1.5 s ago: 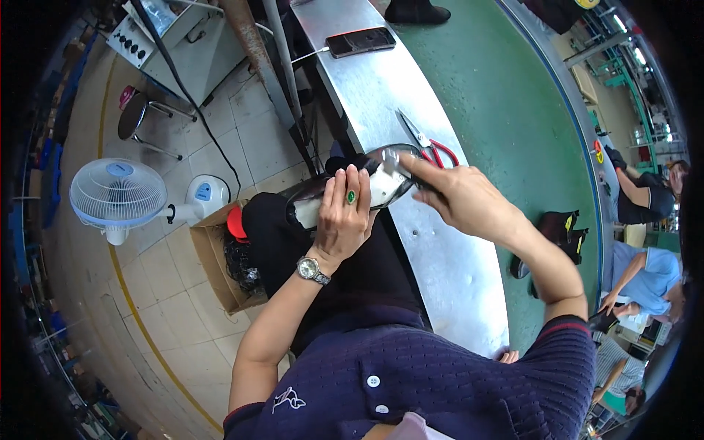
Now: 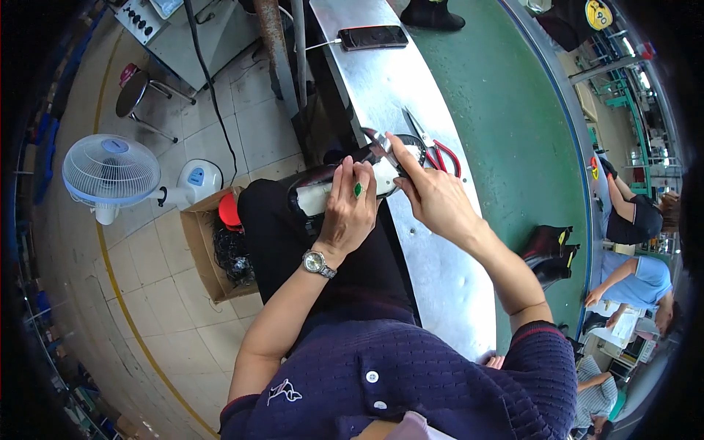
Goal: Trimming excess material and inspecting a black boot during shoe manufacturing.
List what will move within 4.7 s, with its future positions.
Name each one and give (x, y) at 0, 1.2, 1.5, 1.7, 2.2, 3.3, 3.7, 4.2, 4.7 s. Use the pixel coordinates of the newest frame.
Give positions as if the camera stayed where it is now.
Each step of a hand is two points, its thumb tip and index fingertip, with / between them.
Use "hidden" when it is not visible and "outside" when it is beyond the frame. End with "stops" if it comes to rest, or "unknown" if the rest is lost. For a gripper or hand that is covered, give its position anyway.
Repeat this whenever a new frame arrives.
black ankle boot with white insole: (352, 181) (361, 178) (361, 177) (360, 176) (357, 175) (308, 250) (312, 255) (315, 252) (322, 249)
green-handled lasting pliers: (392, 157) (364, 161) (358, 163) (354, 168) (344, 165) (352, 245) (313, 268) (330, 279) (330, 274)
left hand: (372, 193)/(367, 166) (353, 198)/(347, 170) (353, 196)/(351, 183) (349, 200)/(346, 174) (324, 212)/(320, 174) (306, 268)/(283, 244) (291, 270)/(291, 259) (298, 278)/(295, 242) (303, 240)/(311, 211)
right hand: (402, 183)/(395, 135) (388, 197)/(362, 146) (385, 198)/(358, 147) (377, 201)/(356, 151) (363, 210)/(341, 156) (369, 273)/(351, 229) (345, 289)/(309, 253) (354, 296)/(317, 263) (357, 289)/(317, 260)

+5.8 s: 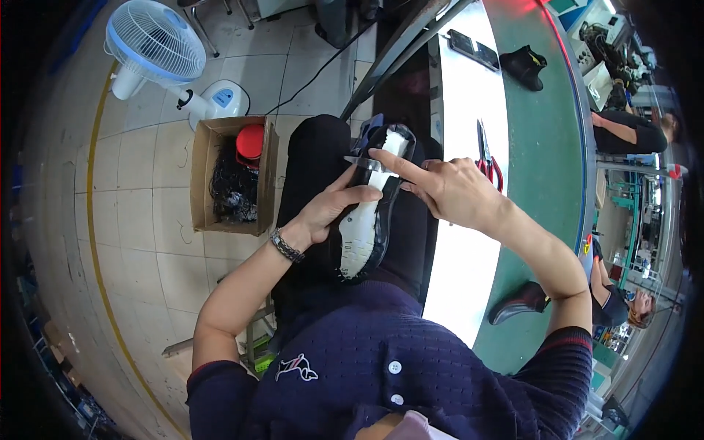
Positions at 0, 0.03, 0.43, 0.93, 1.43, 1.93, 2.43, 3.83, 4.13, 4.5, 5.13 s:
black ankle boot with white insole: (372, 203) (372, 204) (374, 203) (379, 202) (381, 201) (381, 201) (381, 201) (379, 207) (394, 190) (396, 226) (394, 235)
green-handled lasting pliers: (385, 170) (383, 172) (371, 195) (390, 240) (391, 239) (364, 221) (373, 214) (393, 152) (479, 188) (431, 261) (419, 285)
left hand: (377, 192)/(376, 169) (378, 194)/(377, 170) (376, 214)/(371, 172) (332, 198)/(370, 194) (366, 215)/(361, 184) (371, 234)/(363, 190) (356, 226)/(359, 197) (393, 197)/(376, 166) (398, 239)/(384, 154) (374, 265)/(376, 161) (416, 209)/(398, 190)
right hand: (409, 195)/(382, 153) (408, 195)/(381, 152) (396, 216)/(370, 172) (418, 247)/(374, 229) (430, 235)/(375, 226) (393, 244)/(365, 198) (399, 242)/(374, 197) (417, 175)/(399, 132) (482, 195)/(465, 184) (429, 256)/(418, 269) (412, 283)/(416, 308)

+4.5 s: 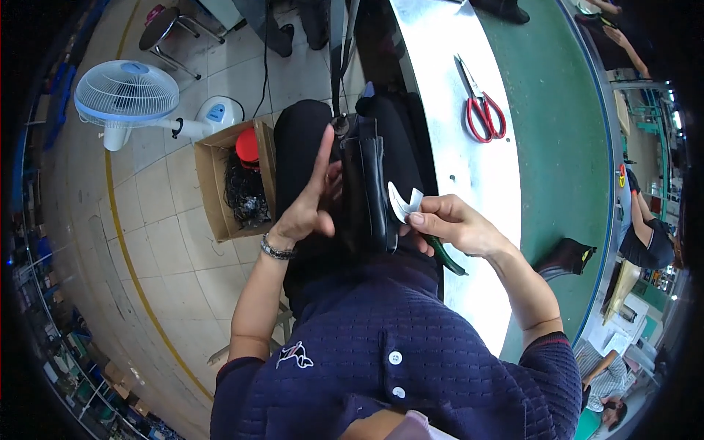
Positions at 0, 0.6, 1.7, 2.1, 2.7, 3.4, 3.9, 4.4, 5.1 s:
black ankle boot with white insole: (365, 192) (369, 203) (363, 194) (362, 203) (367, 191) (401, 214) (448, 143) (504, 142) (561, 184)
green-handled lasting pliers: (418, 223) (411, 253) (414, 239) (407, 245) (405, 256) hidden hidden hidden (484, 215)
left hand: (343, 240)/(334, 130) (379, 169)/(367, 153) (368, 153)/(362, 131) (369, 166)/(360, 139) (354, 153)/(353, 131) (351, 102)/(422, 181) (492, 273)/(470, 230) (609, 270)/(589, 270) (650, 267)/(630, 312)
right hand: (410, 218)/(407, 235) (397, 252)/(416, 279) (395, 234)/(419, 264) (387, 243)/(431, 271) (396, 264)/(408, 273) (463, 187)/(466, 168) (453, 118)/(441, 81) (565, 130)/(553, 124) (551, 188)/(531, 171)

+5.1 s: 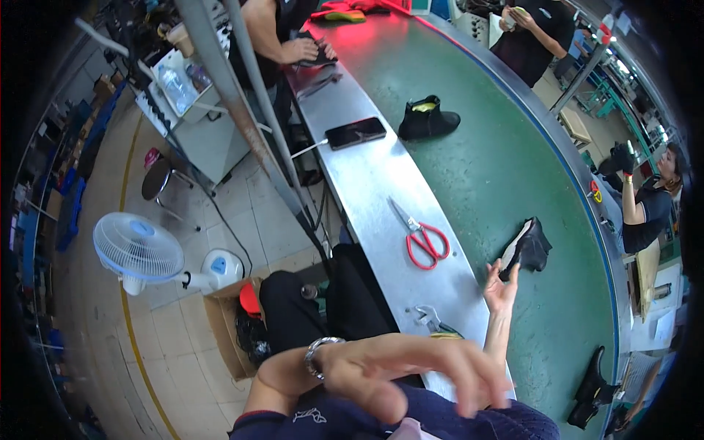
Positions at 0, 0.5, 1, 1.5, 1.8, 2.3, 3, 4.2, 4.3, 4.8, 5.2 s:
black ankle boot with white insole: (427, 120) (427, 120) (431, 130) (413, 268) (361, 306) (282, 342) (327, 325) (334, 330) stops
green-handled lasting pliers: (436, 322) (436, 322) (436, 322) (436, 322) (436, 322) (435, 319) (384, 320) (334, 301) (333, 299) (291, 245) (299, 276)
thin black tie string: hidden hidden hidden hidden hidden (251, 334) (306, 296) (310, 305) (309, 306) (311, 304) (313, 301)
left hand: (381, 416)/(455, 427) (388, 339)/(408, 348) (331, 289)/(357, 276) (398, 338)/(381, 244) (369, 353)/(338, 281) (266, 350)/(276, 338) (308, 313)/(295, 293) (294, 297)/(290, 282) stops
right hand: (517, 264)/(493, 259) (421, 123)/(429, 116) (433, 118)/(440, 124) (436, 192)/(450, 216) (363, 253)/(363, 259) (437, 334)/(449, 308) (385, 335)/(381, 299) (344, 313)/(332, 276) (345, 312)/(332, 276) (321, 285)/(296, 242) (331, 293)/(306, 251)

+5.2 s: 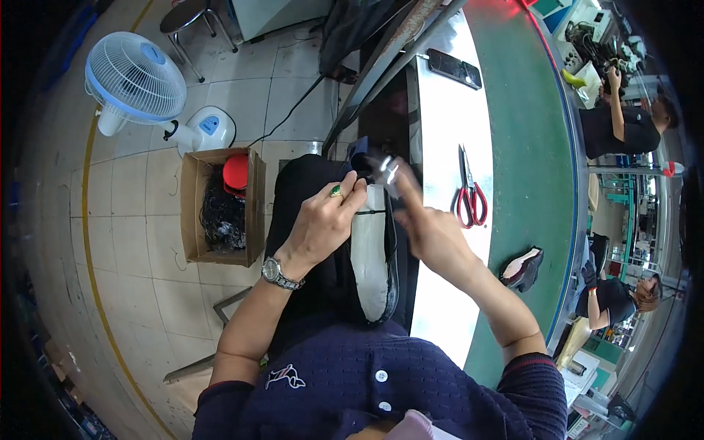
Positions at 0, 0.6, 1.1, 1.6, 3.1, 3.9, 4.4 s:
black ankle boot with white insole: (372, 249) (369, 247) (366, 246) (353, 250) (287, 197) (291, 178) (291, 174)
green-handled lasting pliers: (394, 181) (411, 158) (390, 186) (398, 175) (434, 219) (431, 179) (408, 178)
thin black tie string: (371, 212) (366, 209) (366, 208) (358, 208) (270, 189) (280, 176) (281, 175)
left hand: (347, 201)/(360, 182) (349, 195)/(344, 181) (349, 191)/(344, 177) (346, 187)/(337, 175) (254, 164)/(231, 182) (271, 144)/(251, 142) (273, 146)/(254, 141)
right hand: (405, 213)/(410, 158) (405, 211)/(407, 155) (403, 214)/(399, 162) (396, 212)/(392, 155) (392, 239)/(425, 200) (416, 208)/(411, 180) (395, 203)/(383, 176)

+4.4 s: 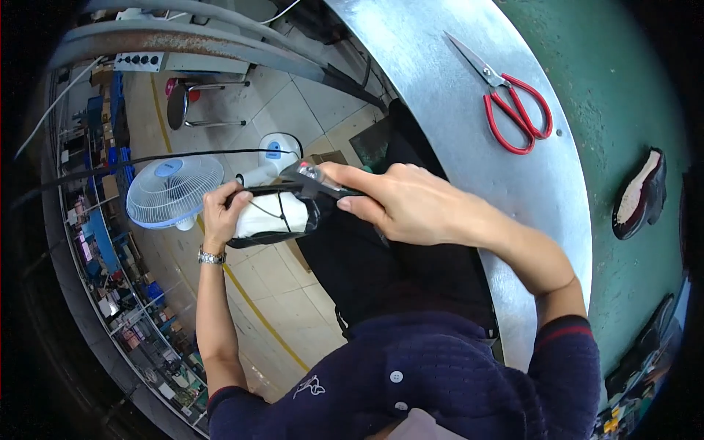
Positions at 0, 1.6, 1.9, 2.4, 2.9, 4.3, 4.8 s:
black ankle boot with white insole: (273, 214) (362, 252) (363, 251) (353, 256) (352, 265) (386, 205) (383, 138)
green-handled lasting pliers: (324, 184) (508, 196) (508, 196) (508, 196) (508, 196) (508, 196) (486, 181)
red-handled scissors: (505, 95) (467, 211) (373, 325) (369, 310) (504, 127) (505, 113) (505, 113)
thin black tie string: (279, 210) (333, 215) (338, 213) (326, 219) (288, 235) hidden hidden
left hand: (249, 200)/(241, 202) (349, 249)/(313, 213) (323, 238)/(317, 207) (320, 241)/(302, 211) (300, 237)/(303, 237) (275, 205)/(251, 191) (389, 97)/(380, 87)
right hand: (348, 209)/(329, 176) (483, 237)/(477, 202) (407, 361)/(409, 319) (392, 313)/(417, 331) (507, 145)/(528, 128) (437, 147)/(444, 136) (492, 201)/(503, 174)

